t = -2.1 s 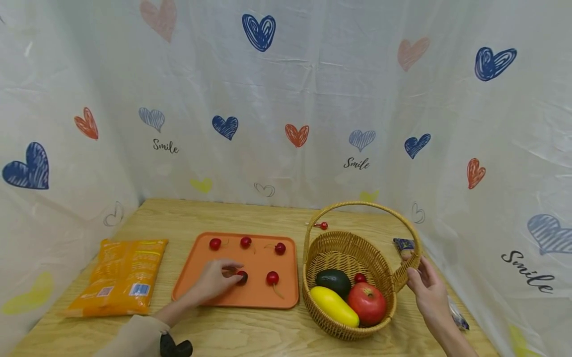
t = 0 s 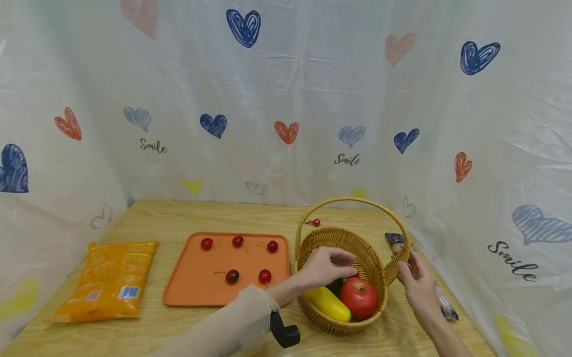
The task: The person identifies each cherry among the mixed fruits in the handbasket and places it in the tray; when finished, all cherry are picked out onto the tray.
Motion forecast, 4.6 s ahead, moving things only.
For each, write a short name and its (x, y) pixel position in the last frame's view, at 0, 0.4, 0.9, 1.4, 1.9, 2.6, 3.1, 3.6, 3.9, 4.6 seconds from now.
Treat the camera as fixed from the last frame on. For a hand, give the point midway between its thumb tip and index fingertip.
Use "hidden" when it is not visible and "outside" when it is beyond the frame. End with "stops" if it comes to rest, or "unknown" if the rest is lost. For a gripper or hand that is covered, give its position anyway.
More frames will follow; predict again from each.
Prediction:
red cherry: (352, 274) (352, 274) (352, 274) (352, 274) (354, 268) (358, 258) (327, 259) (259, 258) (210, 255) (197, 273)
left hand: (356, 269) (366, 257) (361, 250) (358, 266) (359, 276) (360, 257) (329, 261) (258, 255) (209, 251) (196, 271)

